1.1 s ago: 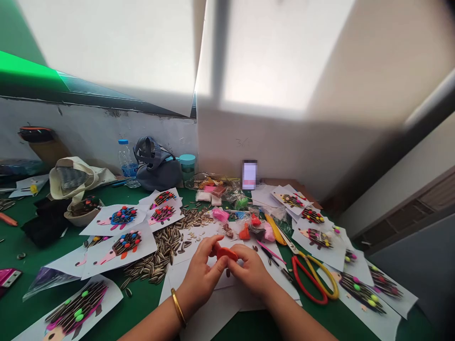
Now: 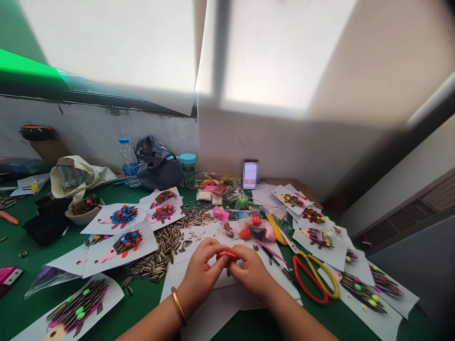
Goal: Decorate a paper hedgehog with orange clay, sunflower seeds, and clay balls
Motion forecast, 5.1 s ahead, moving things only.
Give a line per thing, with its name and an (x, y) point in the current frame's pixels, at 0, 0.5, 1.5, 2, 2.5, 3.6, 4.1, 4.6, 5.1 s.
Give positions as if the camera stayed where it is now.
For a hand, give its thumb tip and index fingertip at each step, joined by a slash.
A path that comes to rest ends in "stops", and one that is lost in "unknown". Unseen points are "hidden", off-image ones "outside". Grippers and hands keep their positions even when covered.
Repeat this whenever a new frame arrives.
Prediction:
left hand: (228, 257)/(230, 247) (230, 259)/(229, 240) (223, 246)/(225, 243) (227, 251)/(223, 244) (228, 250)/(226, 251) (227, 250)/(224, 246) (229, 250)/(227, 254) (229, 251)/(225, 248) (229, 250)/(229, 257)
right hand: (228, 261)/(220, 262) (228, 261)/(226, 265) (230, 251)/(228, 253) (229, 252)/(227, 252) (228, 253)/(227, 248) (231, 249)/(229, 255) (231, 251)/(229, 256) (230, 252)/(227, 256) (233, 255)/(225, 245)

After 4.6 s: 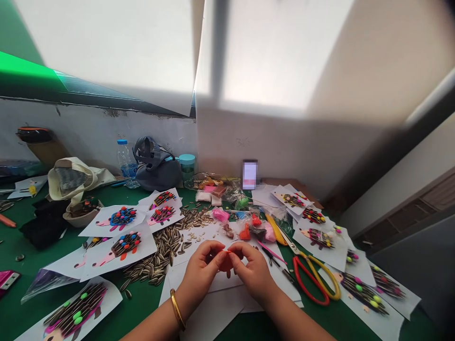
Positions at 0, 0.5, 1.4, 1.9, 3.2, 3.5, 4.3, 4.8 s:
left hand: (228, 253)/(225, 250) (229, 252)/(228, 258) (225, 250)/(226, 253) (226, 254)/(225, 238) (228, 255)/(229, 253) (226, 252)/(226, 246) (226, 249)/(227, 254) (228, 252)/(223, 241)
right hand: (230, 254)/(227, 257) (233, 257)/(224, 246) (238, 247)/(230, 241) (231, 253)/(231, 259) (228, 258)/(229, 262) (230, 251)/(231, 257) (230, 253)/(231, 257) (230, 251)/(229, 253)

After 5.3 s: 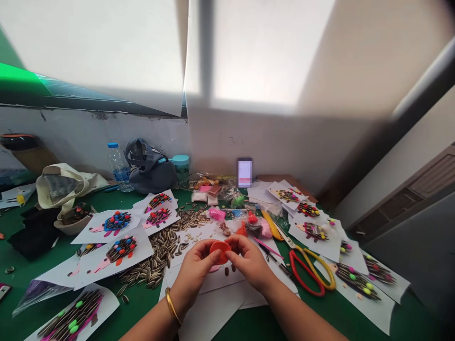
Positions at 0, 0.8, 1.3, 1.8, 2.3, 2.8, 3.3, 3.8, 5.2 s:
left hand: (223, 250)/(220, 244) (220, 248)/(221, 251) (226, 255)/(222, 244) (219, 250)/(216, 233) (210, 253)/(215, 238) (212, 256)/(217, 240) (218, 261)/(220, 250) stops
right hand: (224, 252)/(224, 244) (222, 256)/(224, 251) (228, 247)/(231, 250) (231, 246)/(229, 245) (228, 253)/(227, 254) (229, 253)/(228, 253) (229, 254)/(228, 253) (232, 255)/(226, 254) (232, 255)/(233, 249)

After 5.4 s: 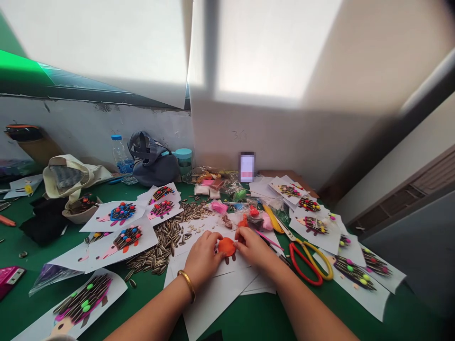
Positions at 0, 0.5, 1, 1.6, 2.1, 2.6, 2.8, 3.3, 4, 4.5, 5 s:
left hand: (221, 253)/(223, 243) (222, 252)/(224, 243) (222, 250)/(223, 243) (222, 251)/(223, 244) (221, 249)/(223, 242) (215, 242)/(220, 235) (214, 241)/(221, 234) (216, 244)/(225, 239) (215, 244)/(224, 241) stops
right hand: (237, 244)/(236, 241) (236, 246)/(237, 243) (244, 259)/(231, 251) (242, 258)/(233, 248) (242, 254)/(233, 246) (241, 252)/(233, 243) (240, 252)/(231, 243) (236, 247)/(228, 240) (233, 249)/(226, 238) (231, 244)/(222, 240) (231, 248)/(220, 240)

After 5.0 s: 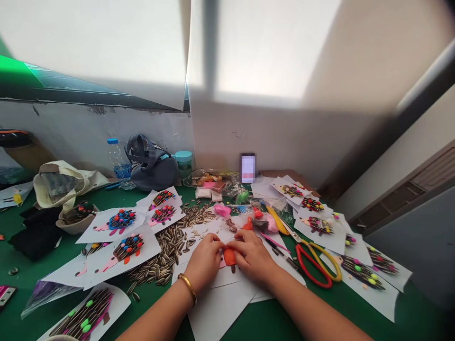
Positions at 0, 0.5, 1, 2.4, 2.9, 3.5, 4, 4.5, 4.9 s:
left hand: (217, 250)/(227, 250) (212, 246)/(220, 243) (212, 246)/(220, 242) (217, 252)/(226, 251) (220, 256)/(231, 253) (218, 256)/(231, 253) (217, 255)/(231, 251) (215, 248)/(223, 242) (214, 247)/(222, 241)
right hand: (237, 253)/(226, 245) (235, 257)/(223, 248) (234, 259)/(222, 254) (240, 250)/(229, 243) (242, 249)/(232, 244) (250, 255)/(238, 245) (252, 256)/(239, 251) (240, 264)/(228, 250) (231, 261)/(223, 256)

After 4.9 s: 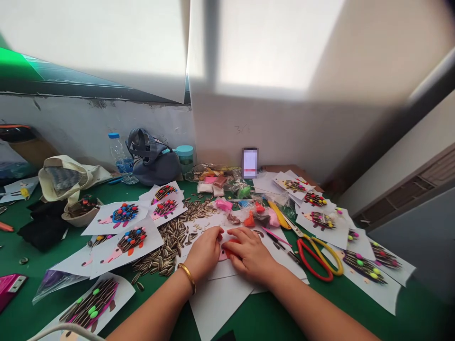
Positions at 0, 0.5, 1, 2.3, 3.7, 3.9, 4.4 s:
right hand: (231, 254)/(224, 249) (239, 256)/(229, 254) (237, 258)/(227, 255) (249, 244)/(239, 234) (253, 263)/(241, 257) (251, 264)/(239, 258) (242, 268)/(230, 258)

